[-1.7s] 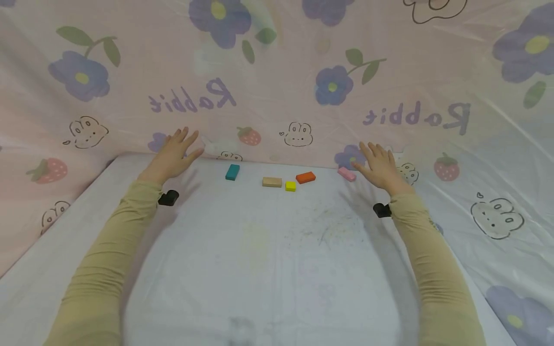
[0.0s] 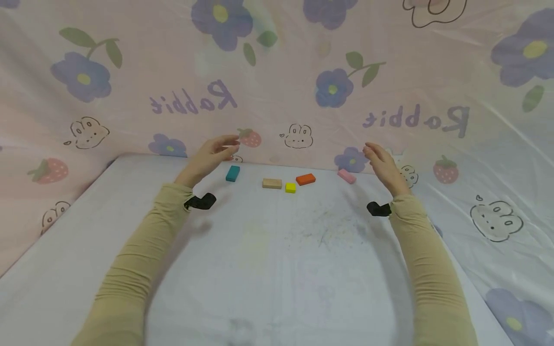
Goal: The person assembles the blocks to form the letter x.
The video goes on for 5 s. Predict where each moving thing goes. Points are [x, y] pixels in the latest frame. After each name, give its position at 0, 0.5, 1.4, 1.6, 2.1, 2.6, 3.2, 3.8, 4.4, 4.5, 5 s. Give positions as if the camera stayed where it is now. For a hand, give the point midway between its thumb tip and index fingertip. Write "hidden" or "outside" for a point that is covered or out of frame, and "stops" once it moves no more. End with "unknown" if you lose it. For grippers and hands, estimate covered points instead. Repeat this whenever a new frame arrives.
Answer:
left hand: [239, 143] [261, 155] [287, 176] [290, 181] [292, 189] stops
right hand: [371, 145] [372, 147] [365, 151] [361, 155] [356, 164] [353, 171] [350, 175] stops

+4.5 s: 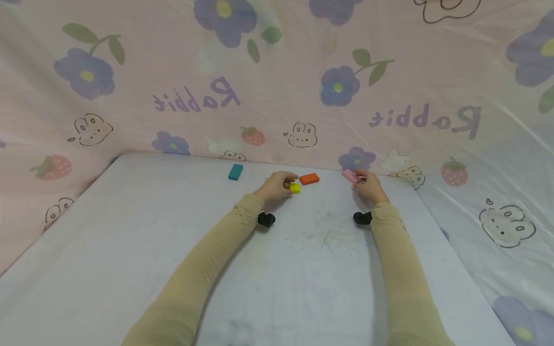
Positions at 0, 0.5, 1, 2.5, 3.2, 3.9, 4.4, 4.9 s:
small yellow cube block: [295, 188] [295, 190] [295, 192] [295, 195] [294, 196] [285, 197] [282, 200] [280, 204]
pink rectangular block: [350, 177] [349, 177] [349, 178] [349, 181] [348, 185] [345, 187] [337, 192] [327, 199]
left hand: [298, 186] [297, 187] [297, 188] [299, 195] [298, 197] [288, 197] [285, 201] [284, 206]
right hand: [358, 178] [357, 179] [357, 179] [353, 183] [352, 185] [348, 187] [341, 192] [330, 200]

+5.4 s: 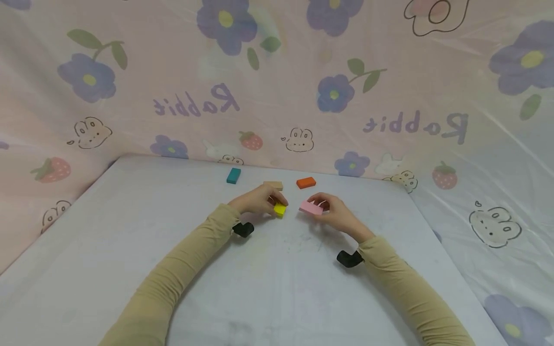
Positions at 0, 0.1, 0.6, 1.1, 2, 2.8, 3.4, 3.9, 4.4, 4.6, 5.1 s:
pink rectangular block: [311, 209] [308, 211] [301, 217] [299, 221] stops
right hand: [313, 210] [310, 212] [304, 219] [301, 223] stops

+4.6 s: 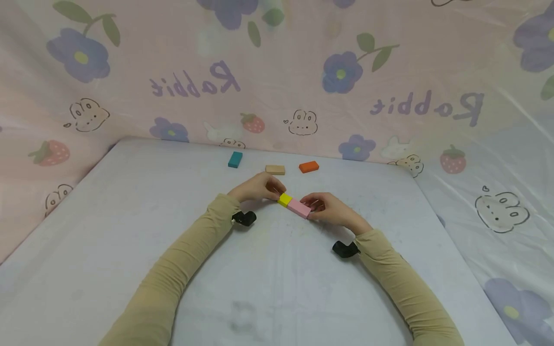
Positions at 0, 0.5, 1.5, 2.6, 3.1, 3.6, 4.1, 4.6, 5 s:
left hand: [284, 195] [284, 194] [284, 194] [279, 187] [274, 172] stops

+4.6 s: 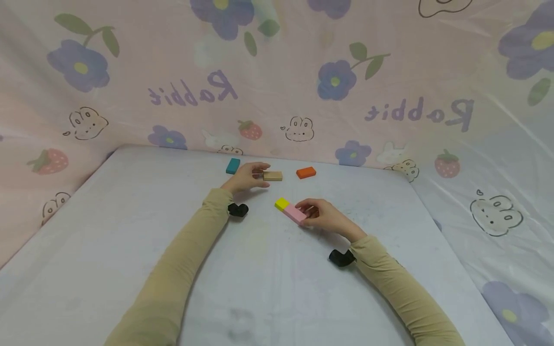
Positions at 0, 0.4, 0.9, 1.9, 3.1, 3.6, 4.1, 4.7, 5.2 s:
plain wooden rectangular block: [273, 176] [273, 176] [273, 176] [272, 176] [269, 179] [269, 177] [272, 182] [269, 193] [264, 205]
left hand: [271, 176] [273, 177] [275, 176] [273, 176] [269, 179] [271, 179] [273, 183] [270, 195] [266, 208]

